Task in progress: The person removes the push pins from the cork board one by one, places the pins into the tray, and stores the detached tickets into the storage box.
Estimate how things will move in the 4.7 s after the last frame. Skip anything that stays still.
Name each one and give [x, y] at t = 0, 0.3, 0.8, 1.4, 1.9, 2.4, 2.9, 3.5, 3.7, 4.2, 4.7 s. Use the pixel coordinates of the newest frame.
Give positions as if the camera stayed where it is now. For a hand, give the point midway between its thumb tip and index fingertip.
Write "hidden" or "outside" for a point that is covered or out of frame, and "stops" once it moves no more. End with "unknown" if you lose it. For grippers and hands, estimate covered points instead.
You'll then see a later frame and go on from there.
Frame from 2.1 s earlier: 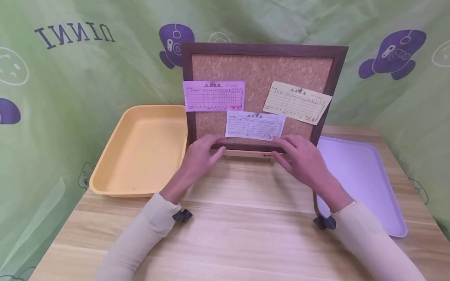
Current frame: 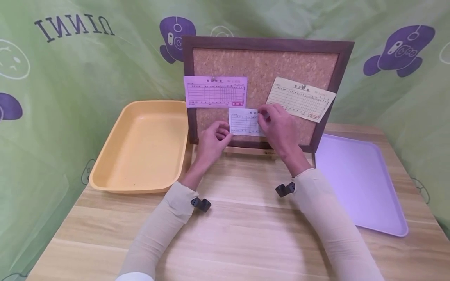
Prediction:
small metal push pin: [259, 112] [259, 111] [258, 112] [257, 112] [257, 112] [258, 112] [258, 112] [258, 113] [259, 114] [263, 120] [279, 127]
left hand: [231, 131] [230, 131] [231, 131] [231, 131] [231, 131] [231, 131] [231, 131] [233, 131] [233, 132] [231, 135] [224, 139]
right hand: [260, 112] [260, 112] [259, 111] [260, 111] [260, 111] [260, 113] [260, 114] [261, 115] [261, 115] [266, 119] [284, 128]

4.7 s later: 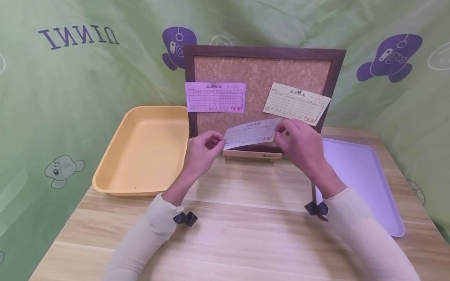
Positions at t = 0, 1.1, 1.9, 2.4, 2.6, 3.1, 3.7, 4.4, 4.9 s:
white paper ticket: [251, 133] [208, 132] [160, 107] [158, 118] [160, 126] [159, 141] [165, 146] [163, 151] [162, 152]
small metal push pin: [276, 130] [339, 149] [345, 157] [339, 159] [337, 160] [336, 164] [334, 167] stops
left hand: [224, 141] [178, 139] [132, 116] [130, 120] [131, 123] [134, 132] [136, 148] [138, 155] [138, 152]
right hand: [281, 131] [342, 150] [348, 157] [343, 159] [340, 161] [340, 165] [340, 170] stops

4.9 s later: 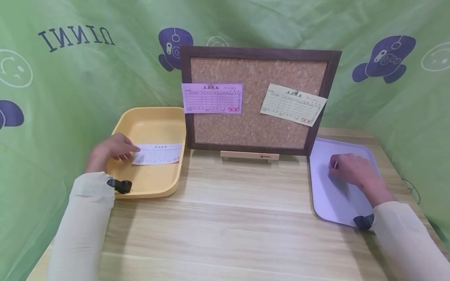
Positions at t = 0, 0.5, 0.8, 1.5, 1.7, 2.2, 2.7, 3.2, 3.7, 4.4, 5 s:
left hand: [135, 153] [138, 146] [148, 141] [168, 118] [173, 115] [179, 112] [183, 109] [184, 109] [185, 110] stops
right hand: [334, 170] [324, 164] [310, 158] [267, 137] [257, 130] [236, 121] [222, 109] [218, 95] [216, 87] [210, 84] [209, 84]

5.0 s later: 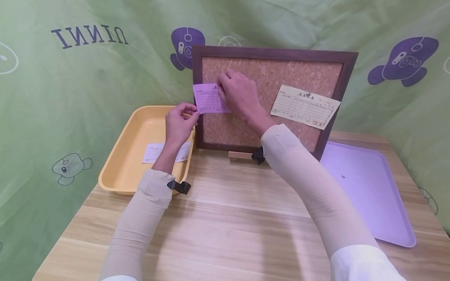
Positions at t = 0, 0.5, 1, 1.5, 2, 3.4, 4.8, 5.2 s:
pink paper ticket: [219, 98] [218, 99] [218, 99] [219, 99] [218, 99] [218, 99] [214, 110] [207, 114]
small metal push pin: [219, 86] [218, 85] [218, 85] [219, 86] [218, 86] [219, 88] [236, 114] [256, 127]
left hand: [197, 111] [196, 110] [197, 110] [196, 110] [196, 111] [196, 113] [185, 124] [178, 129]
right hand: [219, 83] [219, 82] [219, 82] [218, 83] [220, 83] [221, 88] [237, 115] [259, 127]

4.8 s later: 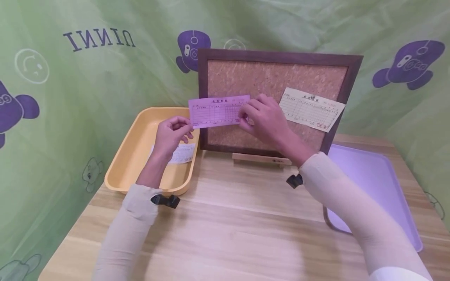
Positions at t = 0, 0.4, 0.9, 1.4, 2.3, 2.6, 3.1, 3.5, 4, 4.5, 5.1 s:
pink paper ticket: [219, 112] [213, 115] [203, 123] [187, 128] [175, 133] [174, 137] [177, 142] [177, 144] [176, 148] stops
small metal push pin: [240, 116] [260, 128] [292, 139] [322, 151] [348, 173] [348, 176] [348, 181] [347, 184] [345, 189] stops
left hand: [191, 125] [183, 130] [172, 134] [156, 138] [144, 144] [144, 147] [148, 149] [149, 152] [150, 155] [151, 157] [149, 159]
right hand: [242, 117] [263, 129] [295, 142] [327, 154] [352, 177] [352, 180] [352, 184] [350, 186] [349, 193] stops

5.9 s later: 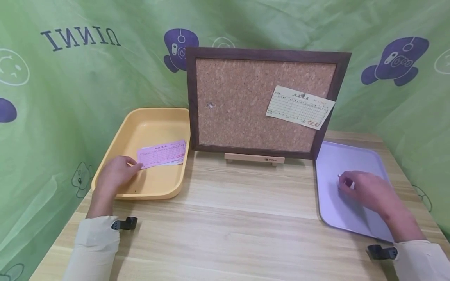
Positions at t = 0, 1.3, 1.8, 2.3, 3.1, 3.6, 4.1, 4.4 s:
left hand: [136, 168] [188, 145] [217, 145] [239, 141] [258, 121] [266, 115] [270, 114] [272, 113]
right hand: [342, 186] [334, 152] [320, 136] [314, 117] [307, 98] [307, 95] stops

